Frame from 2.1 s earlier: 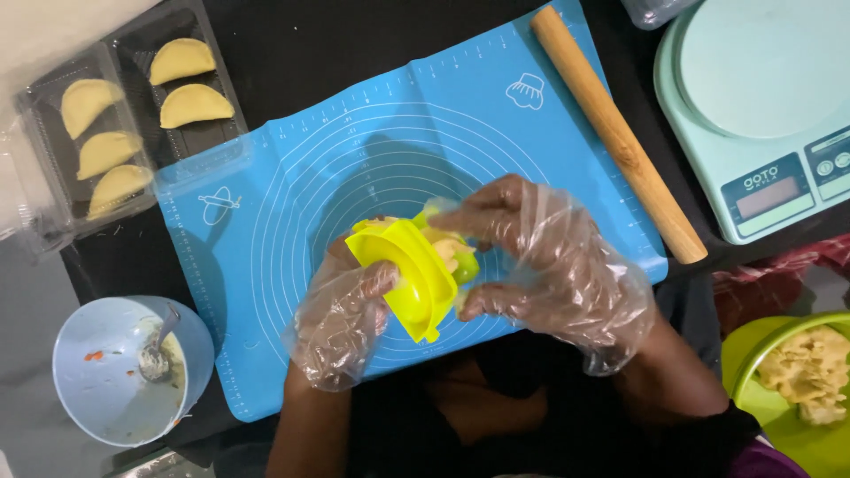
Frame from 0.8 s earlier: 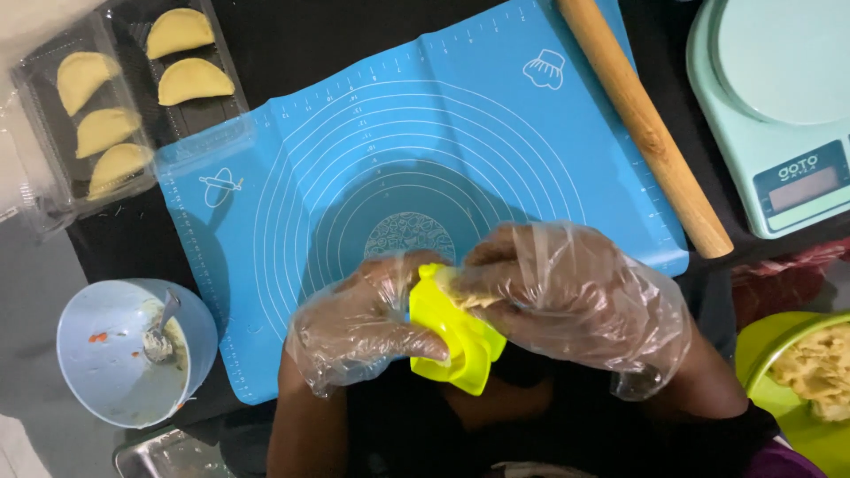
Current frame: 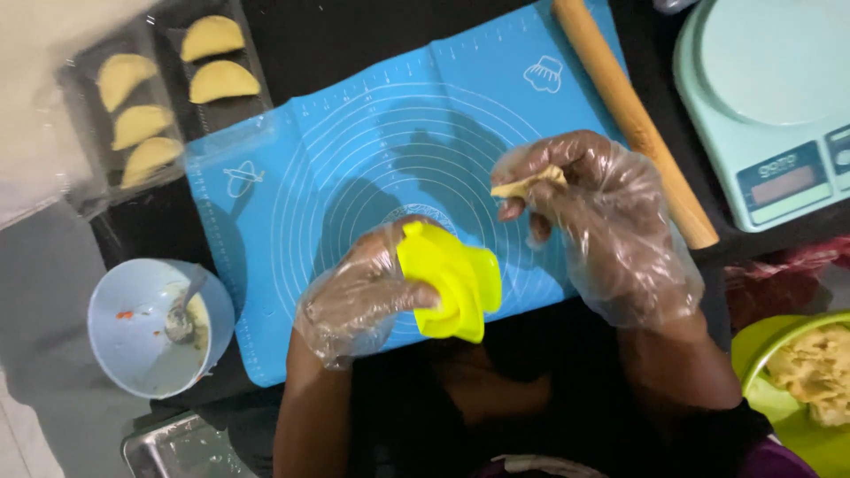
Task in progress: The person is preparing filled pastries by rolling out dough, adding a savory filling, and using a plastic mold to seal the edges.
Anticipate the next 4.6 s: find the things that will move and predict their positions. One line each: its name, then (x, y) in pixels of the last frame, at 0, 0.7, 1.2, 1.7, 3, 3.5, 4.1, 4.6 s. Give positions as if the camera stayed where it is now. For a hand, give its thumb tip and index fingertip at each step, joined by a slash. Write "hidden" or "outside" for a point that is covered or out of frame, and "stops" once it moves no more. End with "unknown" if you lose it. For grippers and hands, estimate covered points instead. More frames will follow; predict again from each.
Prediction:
lime green plastic pastry mold: (449, 281) (386, 369) (478, 340) (479, 327) (450, 295) (460, 355) (346, 239) (328, 219)
left hand: (432, 307)/(446, 266) (370, 385)/(372, 339) (461, 354)/(465, 318) (507, 324)/(477, 299) (441, 304)/(447, 302) (380, 310)/(451, 292) (278, 228)/(328, 191) (245, 231)/(314, 198)
right hand: (527, 194)/(528, 185) (723, 380)/(698, 366) (822, 349)/outside (501, 311)/(502, 293) (476, 264)/(461, 235) (434, 314)/(436, 287) (366, 287)/(340, 210) (361, 252)/(332, 191)

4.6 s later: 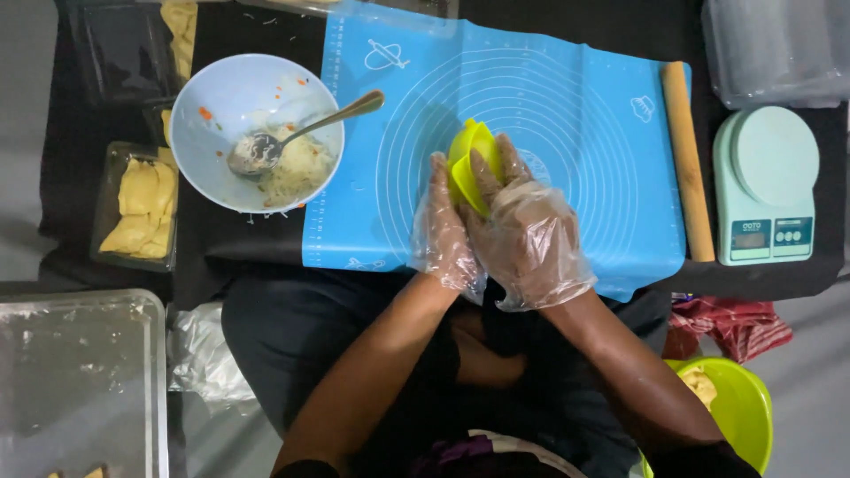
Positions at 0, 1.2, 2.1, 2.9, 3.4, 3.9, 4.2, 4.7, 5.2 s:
lime green plastic pastry mold: (474, 165) (490, 162) (482, 153) (481, 181) (480, 175) (483, 187) (474, 181) (495, 170) (493, 174)
half-moon filled pastry: hidden (475, 176) (472, 170) (498, 119) outside outside (397, 10) (404, 4) (404, 4)
left hand: (433, 132)/(470, 145) (424, 166)/(463, 151) (428, 147)/(464, 133) (430, 165)/(460, 130) (487, 201)/(470, 138) (453, 161)/(496, 159) (430, 163)/(478, 136) (489, 187)/(477, 131) (490, 194)/(477, 132)
right hand: (466, 207)/(476, 149) (556, 135)/(570, 93) (467, 177)/(474, 163) (490, 119)/(508, 90) outside outside outside (445, 5)/(454, 10) (456, 20)/(450, 25)

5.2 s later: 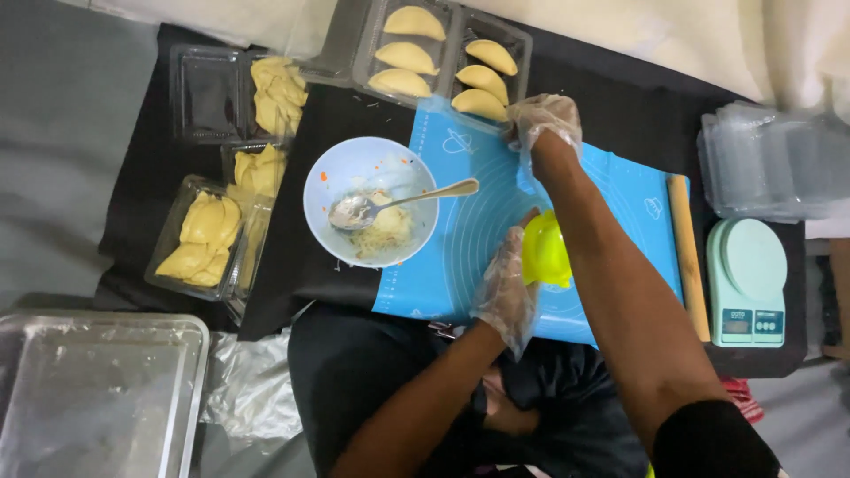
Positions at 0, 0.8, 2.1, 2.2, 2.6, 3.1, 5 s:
lime green plastic pastry mold: (546, 250) (542, 247) (573, 248) (572, 239) (554, 235) (547, 239) (527, 207)
left hand: (539, 265)/(537, 215) (500, 225)/(520, 205) (531, 226)/(535, 203) (542, 225)/(540, 199) (544, 226)/(527, 197) (531, 225)/(526, 201) (510, 209)/(499, 185)
right hand: (511, 120)/(505, 123) (509, 113)/(512, 101) (593, 261)/(600, 249) (576, 264)/(586, 251) (605, 277)/(610, 255) (550, 296)/(570, 243) (599, 286)/(600, 278)

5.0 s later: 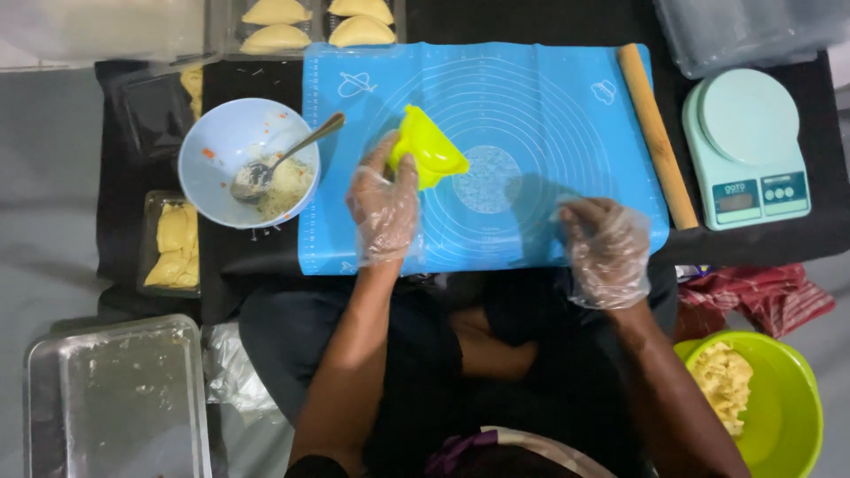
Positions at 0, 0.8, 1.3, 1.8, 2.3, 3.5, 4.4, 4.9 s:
lime green plastic pastry mold: (425, 149) (427, 146) (363, 154) (364, 169) (366, 186) stops
left hand: (408, 156)/(395, 133) (399, 150)/(395, 131) (344, 147)/(355, 131) (414, 199)/(421, 182) (493, 236)/(492, 203) (496, 227)/(498, 196) (757, 368)/(767, 361) (702, 396)/(692, 393)
right hand: (562, 211)/(560, 201) (657, 180)/(683, 152) (689, 227)/(695, 225) (746, 365)/(748, 357) (691, 369)/(707, 368) (699, 368)/(706, 355) (719, 365)/(707, 362) (679, 437)/(677, 421)

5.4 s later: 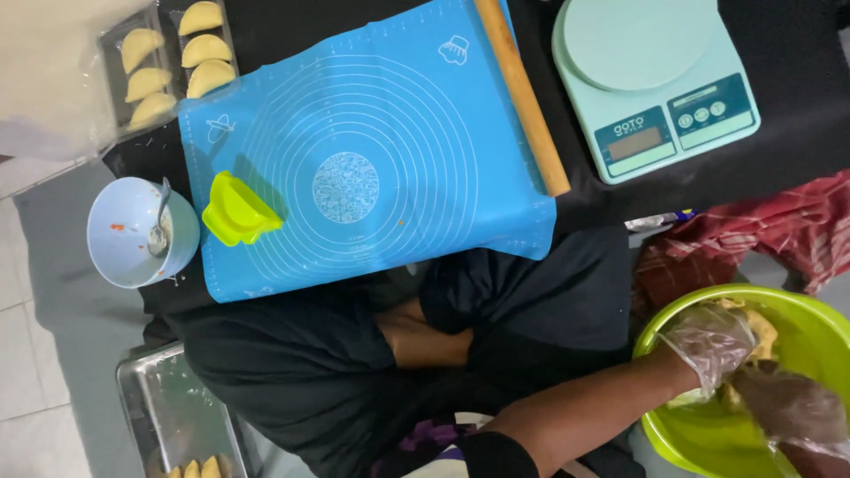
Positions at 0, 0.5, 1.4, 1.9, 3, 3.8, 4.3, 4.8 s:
small lump of dough: hidden (797, 363) (592, 58) (610, 28) (368, 178) (376, 185) (377, 187) (388, 176)
left hand: (739, 346)/(744, 340) (735, 386)/(730, 359) (519, 149)/(523, 121) (533, 89)/(541, 48) (391, 186)/(377, 169) (393, 198)/(383, 171) (392, 201)/(384, 174) (403, 188)/(396, 164)
right hand: (772, 370)/(785, 361) (789, 379)/(777, 363) (603, 66)/(591, 45) (756, 106)/(745, 91) (656, 164)/(643, 101) (528, 263)/(523, 233) (530, 256)/(523, 224) (646, 136)/(655, 99)

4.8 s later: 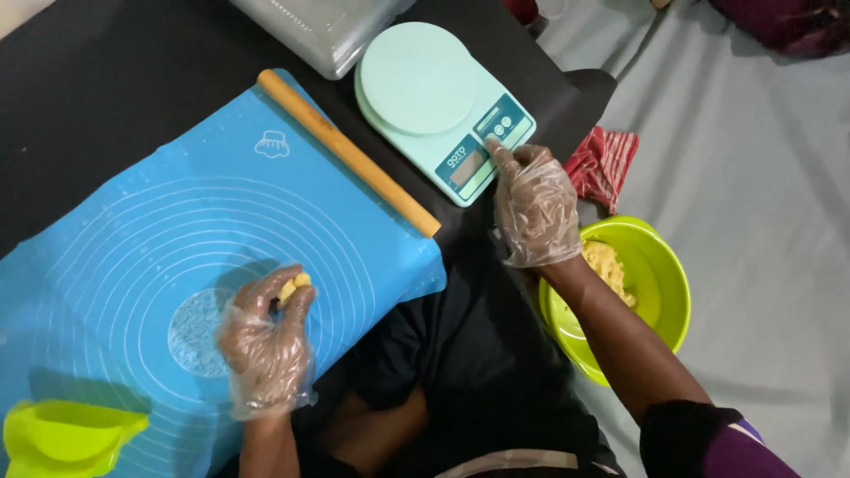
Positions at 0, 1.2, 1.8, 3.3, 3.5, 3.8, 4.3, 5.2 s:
small lump of dough: (294, 285) (288, 289) (291, 326) (442, 107) stops
left hand: (314, 290)/(297, 270) (308, 289)/(293, 271) (305, 331)/(299, 315) (290, 301)/(272, 276) (275, 303)/(274, 266) (298, 291)/(284, 266) (321, 286)/(318, 269) (325, 263)/(313, 239)
right hand: (502, 167)/(496, 138) (489, 303)/(474, 278) (469, 325)/(451, 298) (465, 332)/(442, 309) (508, 307)/(506, 308) (608, 300)/(631, 290) (611, 303)/(624, 294) (625, 291)/(628, 284)

